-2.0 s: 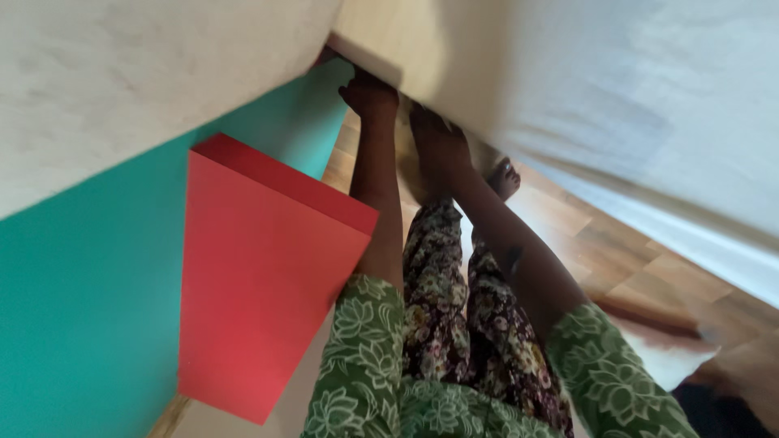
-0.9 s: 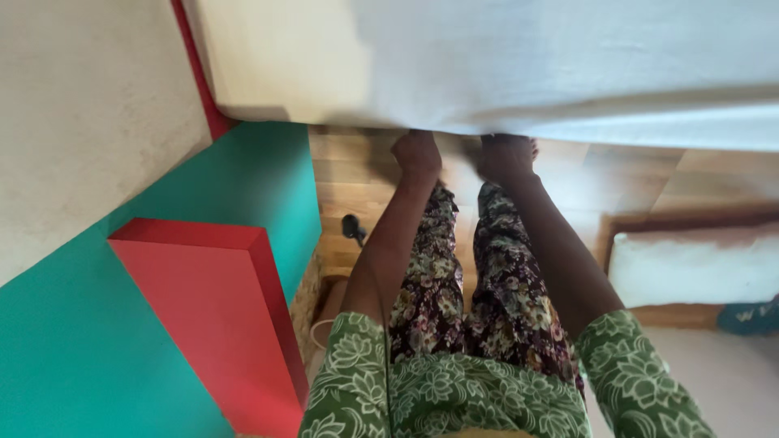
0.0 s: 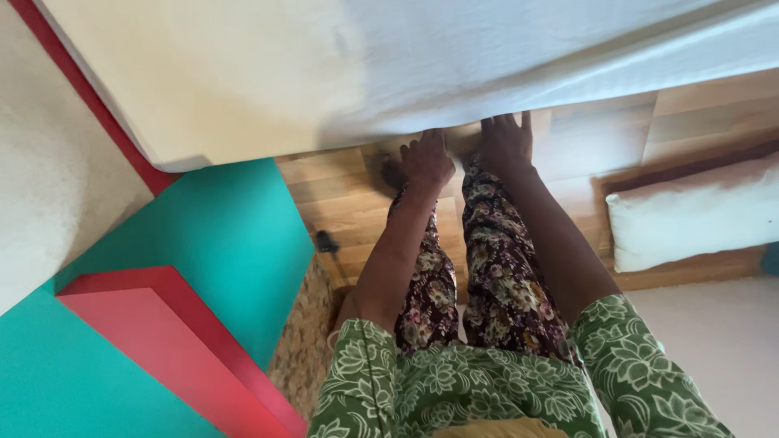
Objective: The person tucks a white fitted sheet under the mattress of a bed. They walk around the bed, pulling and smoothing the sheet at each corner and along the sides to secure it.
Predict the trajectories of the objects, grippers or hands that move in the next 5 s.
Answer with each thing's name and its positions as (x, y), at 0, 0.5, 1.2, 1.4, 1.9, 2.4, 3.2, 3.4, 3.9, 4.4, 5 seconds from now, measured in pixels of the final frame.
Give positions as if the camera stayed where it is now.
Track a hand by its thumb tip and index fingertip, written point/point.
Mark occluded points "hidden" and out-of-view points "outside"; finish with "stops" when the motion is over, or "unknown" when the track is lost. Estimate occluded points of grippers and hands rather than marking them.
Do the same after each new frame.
white bed sheet: (426, 61) (392, 61) (366, 55) (361, 48) (358, 68) (347, 77) (357, 68) (354, 84) (363, 76) (373, 66) (406, 50)
left hand: (442, 159)/(437, 124) (421, 161)/(409, 137) (426, 173)/(412, 140) (430, 176)/(411, 142) (467, 155)/(461, 122) (462, 156)/(453, 147) (426, 164)/(409, 126) (413, 169)/(388, 140) (462, 173)/(448, 148) (464, 150)/(442, 150) (494, 160)/(485, 123)
right hand: (488, 140)/(487, 103) (484, 143)/(491, 112) (477, 159)/(474, 123) (485, 154)/(481, 122) (498, 142)/(503, 107) (512, 132)/(505, 94) (456, 152)/(458, 120) (484, 167)/(486, 125) (487, 159)/(478, 124) (502, 161)/(502, 121) (508, 149)/(500, 115)

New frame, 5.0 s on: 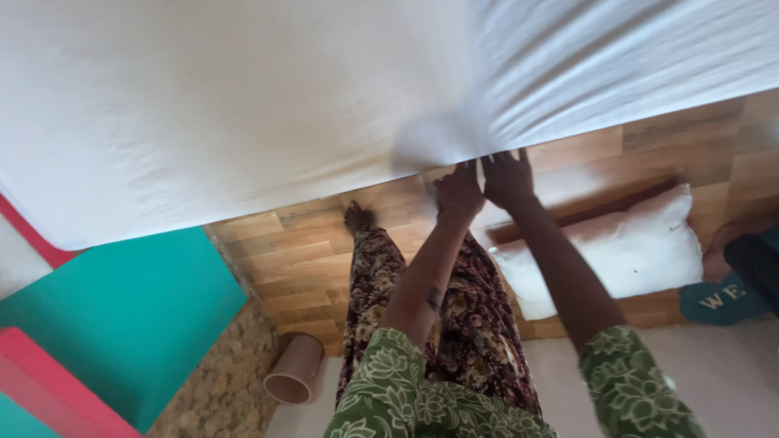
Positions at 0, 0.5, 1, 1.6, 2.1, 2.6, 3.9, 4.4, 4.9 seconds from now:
white bed sheet: (389, 85) (401, 79) (415, 69) (438, 51) (446, 48) (452, 32) outside outside outside
left hand: (476, 192)/(468, 155) (477, 185)/(464, 156) (527, 181)/(516, 145) (552, 196)/(546, 152) (585, 176)/(566, 142) (610, 163)/(605, 131) (660, 138)/(644, 115) (695, 150)/(696, 101) (695, 136)/(683, 113)
right hand: (491, 181)/(483, 147) (540, 166)/(539, 131) (539, 167)/(536, 134) (602, 166)/(593, 151) (621, 165)/(623, 128) (637, 143)/(638, 138) (714, 130)/(718, 91) (737, 121)/(727, 84) (752, 122)/(762, 76)

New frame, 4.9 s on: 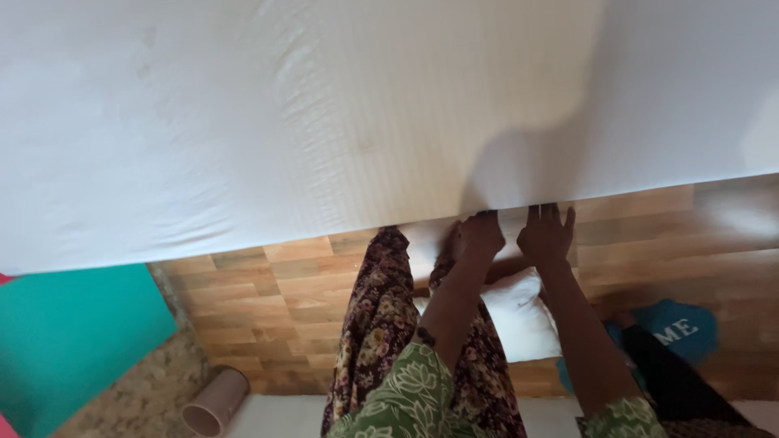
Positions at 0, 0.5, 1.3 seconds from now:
white bed sheet: (377, 109) (349, 127) (364, 103)
left hand: (494, 234)/(490, 214) (407, 163)/(393, 140) (347, 45)/(305, 32)
right hand: (532, 228)/(537, 194) (550, 229)/(551, 194) (502, 87)/(526, 48)

